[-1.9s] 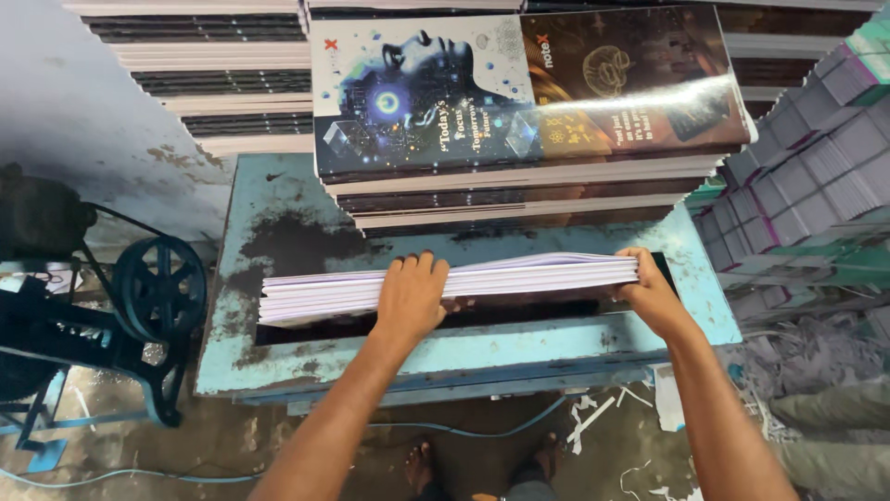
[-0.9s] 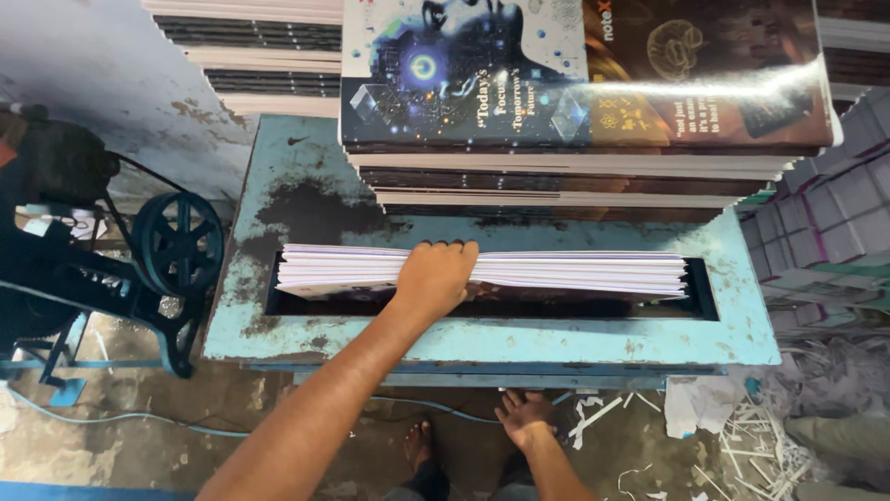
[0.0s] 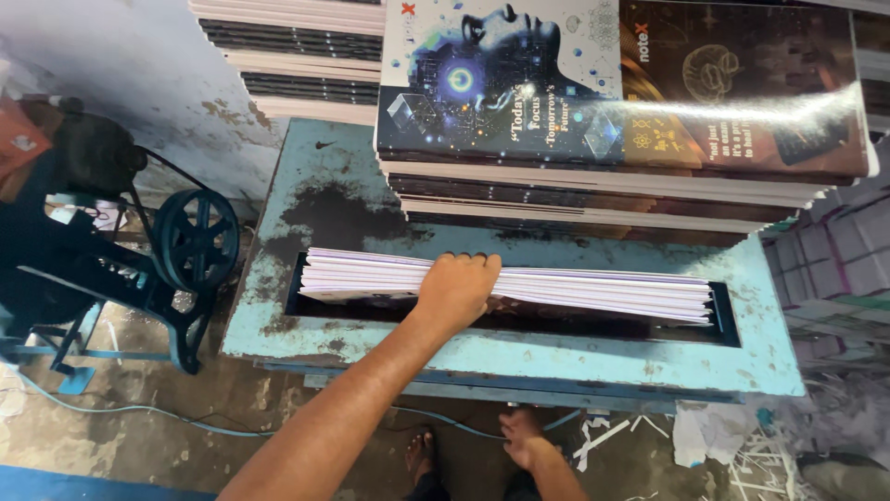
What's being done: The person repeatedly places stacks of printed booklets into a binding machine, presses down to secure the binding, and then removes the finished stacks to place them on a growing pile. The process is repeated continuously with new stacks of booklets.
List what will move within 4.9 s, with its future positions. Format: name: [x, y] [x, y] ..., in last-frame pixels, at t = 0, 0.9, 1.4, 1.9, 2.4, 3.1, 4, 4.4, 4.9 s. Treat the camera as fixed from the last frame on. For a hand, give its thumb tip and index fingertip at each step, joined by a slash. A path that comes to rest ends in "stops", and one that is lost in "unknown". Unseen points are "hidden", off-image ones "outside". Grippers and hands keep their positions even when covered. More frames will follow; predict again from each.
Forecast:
left hand: [484, 298]/[488, 276] [494, 300]/[490, 275] [494, 303]/[490, 277] [495, 304]/[490, 275] [440, 309]/[428, 256] [435, 309]/[411, 276] stops
right hand: [510, 410]/[503, 403] [515, 319]/[529, 268] [509, 315]/[521, 266] [507, 314]/[528, 280] stops

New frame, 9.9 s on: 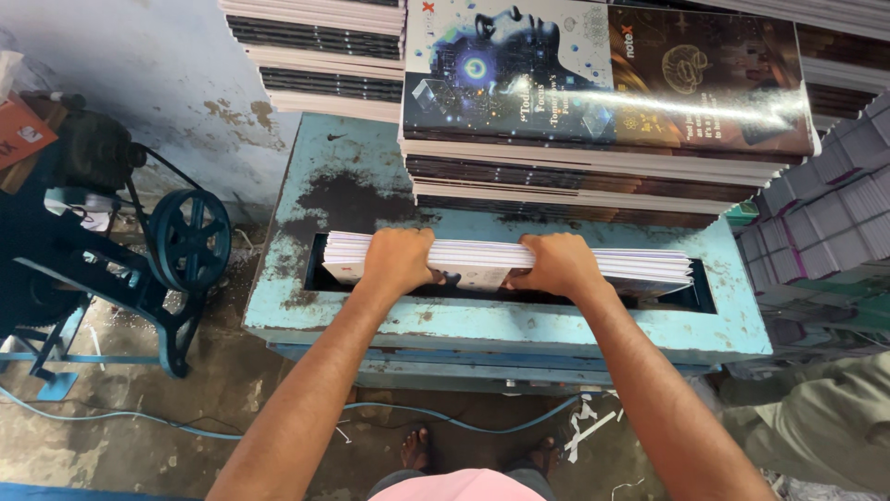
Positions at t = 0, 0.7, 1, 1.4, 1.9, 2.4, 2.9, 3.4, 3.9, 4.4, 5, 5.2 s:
stack of printed booklets: [506, 260] [505, 260] [507, 259] [509, 261] [509, 259] [624, 240] [726, 291] [727, 284] [700, 315] hidden hidden hidden
stack of printed booklets: [610, 77] [610, 77] [610, 77] [610, 77] [610, 77] [610, 77] [610, 77] [610, 77] [603, 92] [606, 82] [532, 104] [478, 91]
left hand: [443, 282]/[422, 252] [444, 282]/[422, 252] [444, 281]/[423, 252] [445, 281]/[423, 251] [447, 280]/[425, 251] [520, 242]/[510, 230] [651, 294]/[648, 294] [655, 308]/[648, 283] [676, 350]/[640, 292] [538, 200]/[530, 199] [456, 148]/[450, 160] [425, 137]/[393, 126]
right hand: [508, 285]/[524, 251] [509, 284]/[524, 249] [509, 283]/[524, 249] [515, 288]/[525, 246] [520, 286]/[529, 251] [636, 271]/[656, 228] [746, 313]/[738, 259] [663, 210]/[660, 137] [599, 162]/[571, 99] [587, 126]/[579, 76] [536, 117]/[539, 76] [510, 115]/[509, 57]

